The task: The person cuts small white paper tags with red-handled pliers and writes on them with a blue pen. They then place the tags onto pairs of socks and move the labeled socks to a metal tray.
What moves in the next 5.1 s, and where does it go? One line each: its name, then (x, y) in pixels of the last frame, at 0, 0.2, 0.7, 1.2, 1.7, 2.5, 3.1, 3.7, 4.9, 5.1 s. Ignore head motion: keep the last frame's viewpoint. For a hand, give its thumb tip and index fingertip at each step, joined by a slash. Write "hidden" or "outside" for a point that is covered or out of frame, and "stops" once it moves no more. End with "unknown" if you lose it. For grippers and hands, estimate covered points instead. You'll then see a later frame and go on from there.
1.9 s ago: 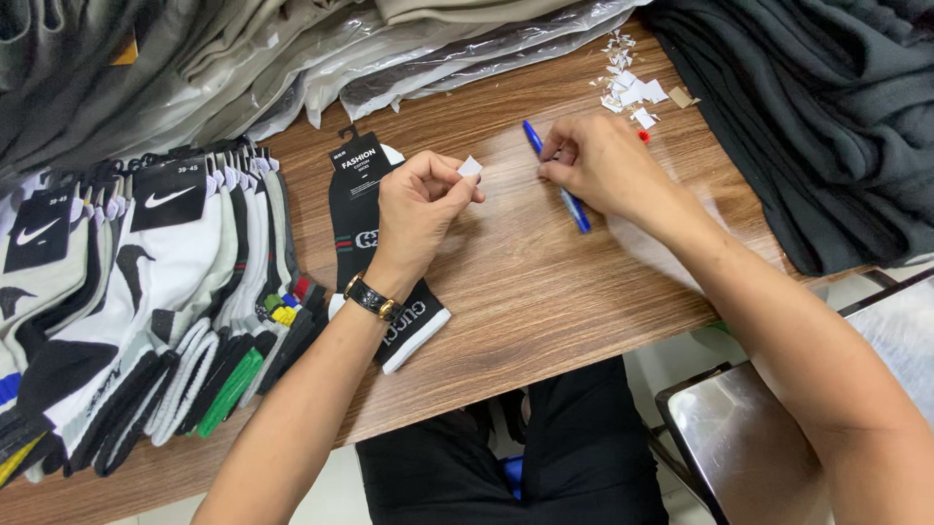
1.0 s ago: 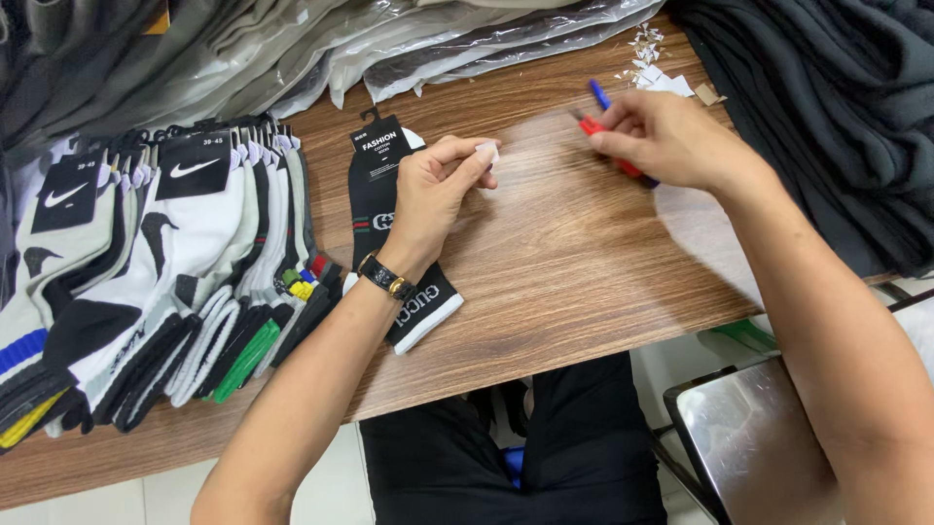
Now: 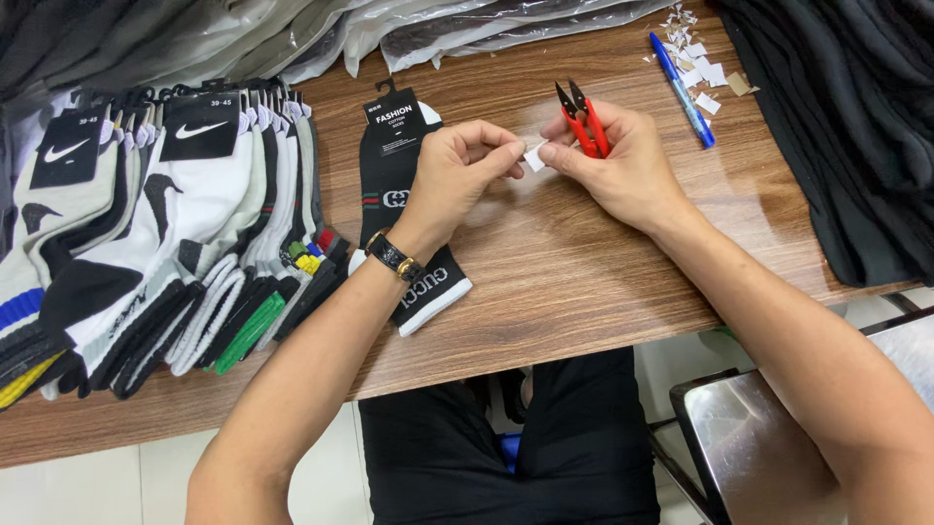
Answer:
red-handled snips: (584, 124) (588, 124) (579, 142) (570, 151) (574, 134) (581, 142) (579, 135) (532, 149) (562, 144) (560, 141)
small white paper tag: (536, 156) (536, 147) (527, 150) (530, 150) (527, 151) (524, 137) (525, 142) (509, 122) (522, 140) (515, 139)
left hand: (519, 147)/(525, 146) (517, 148)/(523, 142) (517, 153)/(518, 128) (526, 161)/(521, 136) (517, 152)/(521, 146) (513, 146)/(524, 141) (516, 146)/(525, 138) (499, 126)/(512, 120) (510, 144)/(516, 140) (507, 146)/(515, 134)
right hand: (544, 151)/(549, 141) (545, 144)/(545, 131) (537, 163)/(537, 137) (536, 161)/(537, 146) (539, 152)/(535, 148) (538, 148)/(537, 130) (541, 147)/(535, 147) (539, 160)/(519, 170) (525, 150)/(525, 153) (528, 146)/(519, 145)

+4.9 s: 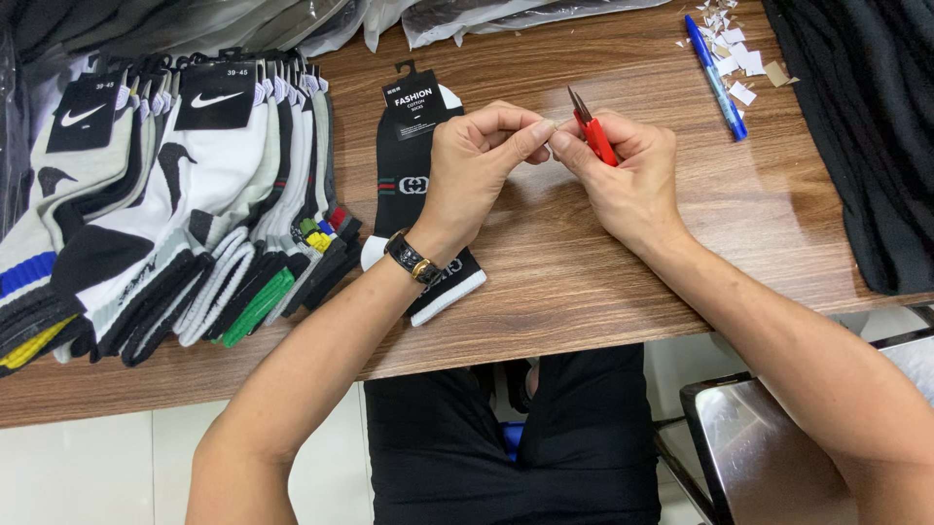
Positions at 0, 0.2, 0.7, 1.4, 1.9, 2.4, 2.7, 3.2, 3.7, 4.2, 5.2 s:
red-handled snips: (595, 133) (594, 130) (573, 139) (554, 136) (558, 132) (559, 133) (562, 133) (575, 132) (567, 138) stops
small white paper tag: (555, 127) (547, 125) (528, 102) (535, 110) (538, 112) (544, 120) (545, 122) (543, 119) (548, 130) stops
left hand: (542, 130)/(549, 126) (539, 132)/(548, 120) (521, 109)/(529, 100) (523, 114)/(536, 107) (525, 117)/(538, 110) (533, 123)/(545, 118) (536, 125)/(546, 118) (534, 121)/(541, 112) (536, 127)/(545, 115) (536, 131)/(545, 118) (540, 135)/(548, 127)
right hand: (557, 137)/(556, 141) (560, 133)/(550, 132) (578, 127)/(547, 136) (559, 143)/(541, 147) (566, 141)/(550, 153) (567, 143)/(550, 155) (568, 142)/(555, 158) (583, 138)/(560, 149) (577, 143)/(554, 159) (576, 144)/(557, 163) (576, 148)/(567, 170)

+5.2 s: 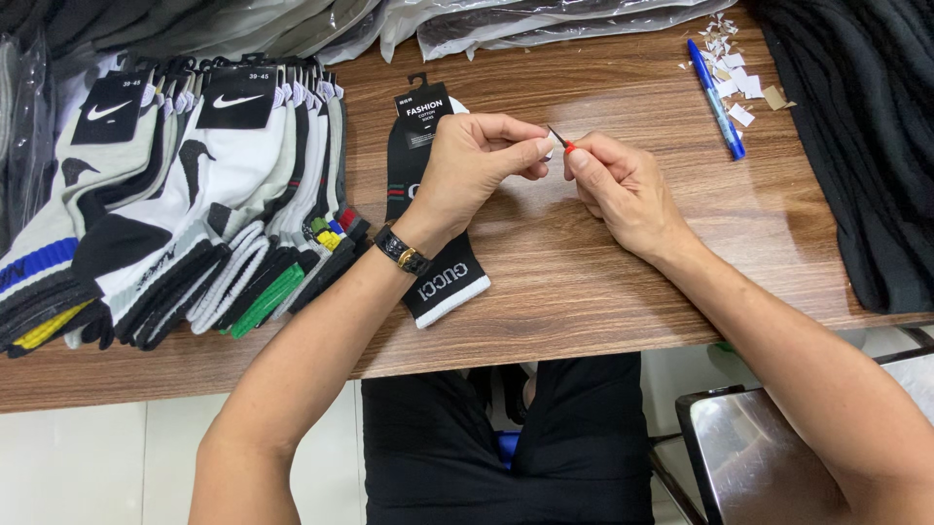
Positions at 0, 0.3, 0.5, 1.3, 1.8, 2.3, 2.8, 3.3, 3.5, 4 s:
red-handled snips: (569, 147) (585, 137) (585, 136) (566, 141) (564, 139) (564, 139) (567, 137) (569, 142) stops
small white paper tag: (550, 144) (543, 133) (541, 132) (550, 126) (547, 123) (545, 124) (542, 130) (536, 128) (540, 129) (545, 136)
left hand: (543, 143)/(551, 136) (539, 135)/(547, 122) (530, 127)/(537, 117) (531, 127)/(537, 122) (531, 127)/(537, 122) (532, 128)/(536, 122) (532, 132)/(535, 123) (529, 131)/(537, 109) (531, 131)/(527, 90) (533, 134)/(525, 95)
right hand: (577, 157)/(567, 178) (592, 142)/(570, 162) (591, 144)/(568, 164) (577, 150)/(559, 175) (578, 148)/(562, 175) (577, 148)/(566, 176) (580, 145)/(567, 175) (574, 154)/(560, 172) stops

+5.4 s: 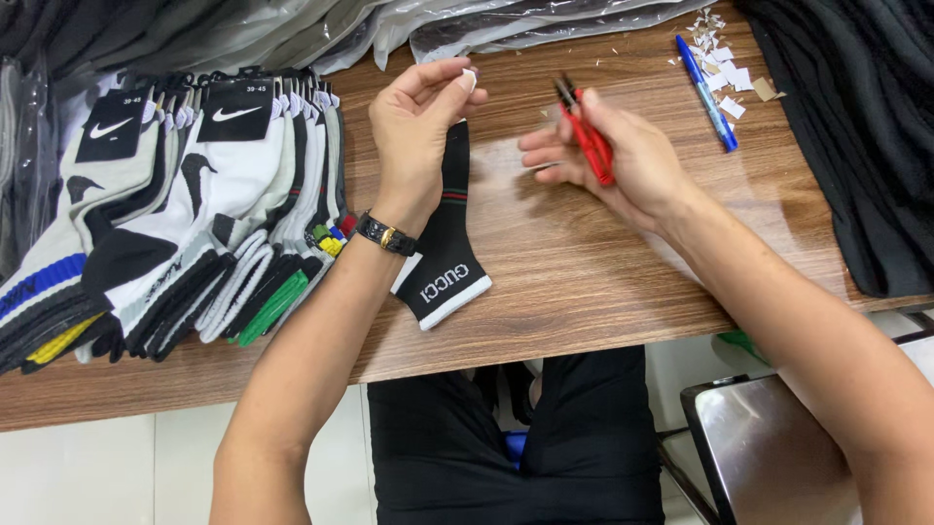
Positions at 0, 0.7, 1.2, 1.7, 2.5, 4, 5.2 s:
blue pen: (705, 92) (705, 92) (724, 93) (704, 109) (699, 91) (518, 15) (535, 20)
red-handled snips: (587, 134) (641, 56) (652, 117) stops
small white paper tag: (470, 76) (459, 77) (518, 124) (542, 152) (534, 176) (524, 165) (523, 165)
left hand: (467, 76)/(467, 59) (462, 77)/(457, 62) (517, 128)/(513, 115) (540, 152)/(537, 139) (535, 180)/(545, 151) (496, 225)/(523, 170) (493, 221)/(522, 170)
right hand: (600, 82)/(574, 126) (622, 60)/(644, 73) (698, 109)/(724, 100) (705, 111)/(730, 116) (687, 86)/(696, 84) (540, 154)/(553, 148) (540, 157)/(557, 153)

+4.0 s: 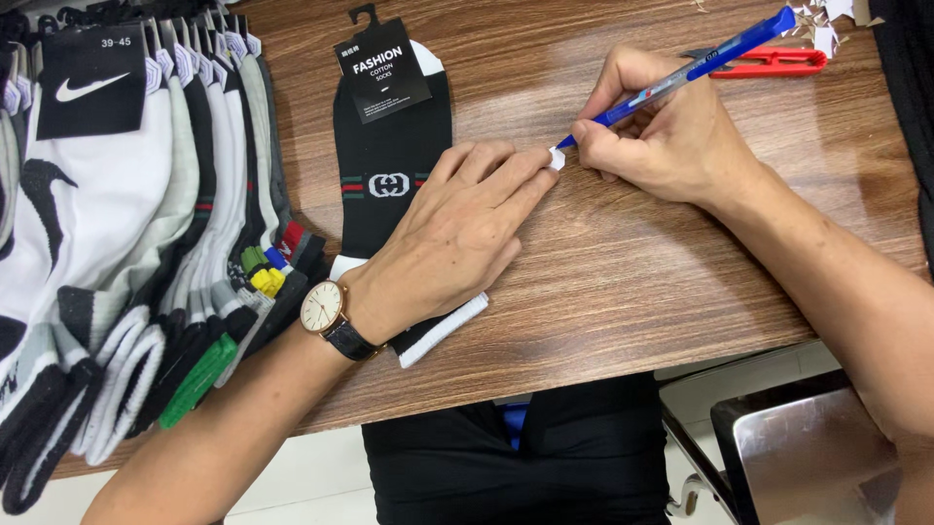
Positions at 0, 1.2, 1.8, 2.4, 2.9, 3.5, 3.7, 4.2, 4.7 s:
blue pen: (676, 79) (697, 82) (714, 84) (720, 79) (732, 80) (732, 84) (731, 84) (756, 74) (805, 66)
small white paper tag: (556, 159) (554, 158) (556, 159) (557, 163) (564, 167) (563, 168) (562, 169) (560, 175) (525, 168)
left hand: (513, 240)/(554, 169) (509, 234)/(553, 168) (510, 238)/(555, 173) (513, 243)/(558, 182) (520, 250)/(562, 183) (519, 253)/(561, 184) (518, 254)/(561, 185) (517, 248)/(561, 188) (509, 201)/(538, 167)
right hand: (577, 132)/(596, 122) (577, 137)/(602, 131) (576, 139)/(601, 131) (578, 144)/(601, 135) (575, 144)/(600, 136) (579, 153)/(605, 143) (578, 152)/(605, 145) (599, 111)/(616, 109) (604, 108)/(619, 110)

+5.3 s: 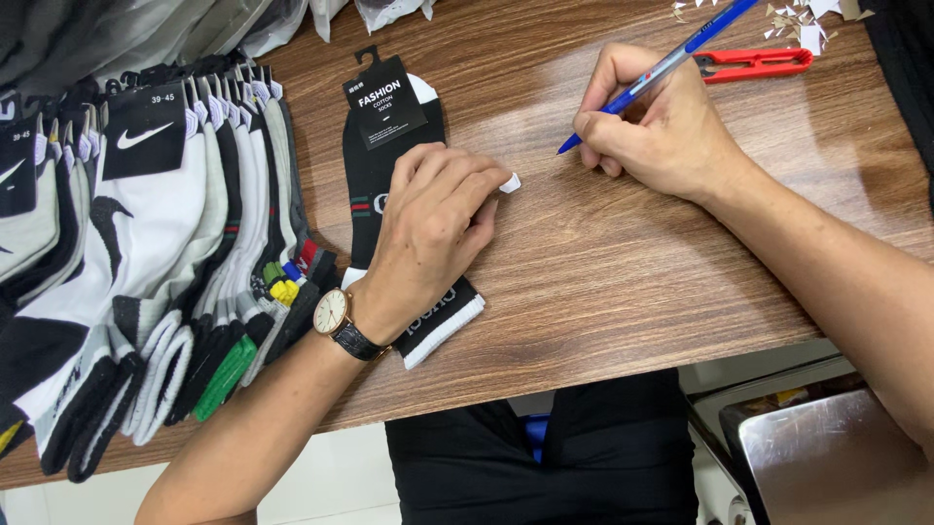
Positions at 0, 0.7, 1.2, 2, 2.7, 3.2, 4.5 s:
blue pen: (661, 70) (628, 103) (608, 116) (608, 116) (609, 118) (606, 120) (605, 125)
small white paper tag: (511, 184) (513, 194) (511, 193) (512, 192) (515, 199) stops
left hand: (493, 204)/(506, 173) (499, 231)/(502, 192) (494, 232)/(502, 189) (487, 231)/(503, 188) (489, 235)/(508, 200) (493, 239)/(513, 200) (494, 236)/(515, 206)
right hand: (579, 118)/(592, 120) (544, 161)/(557, 154) (531, 174)/(549, 164) (532, 172)/(551, 164) (532, 179)/(554, 168) (531, 179)/(554, 168) (533, 184)/(556, 175)

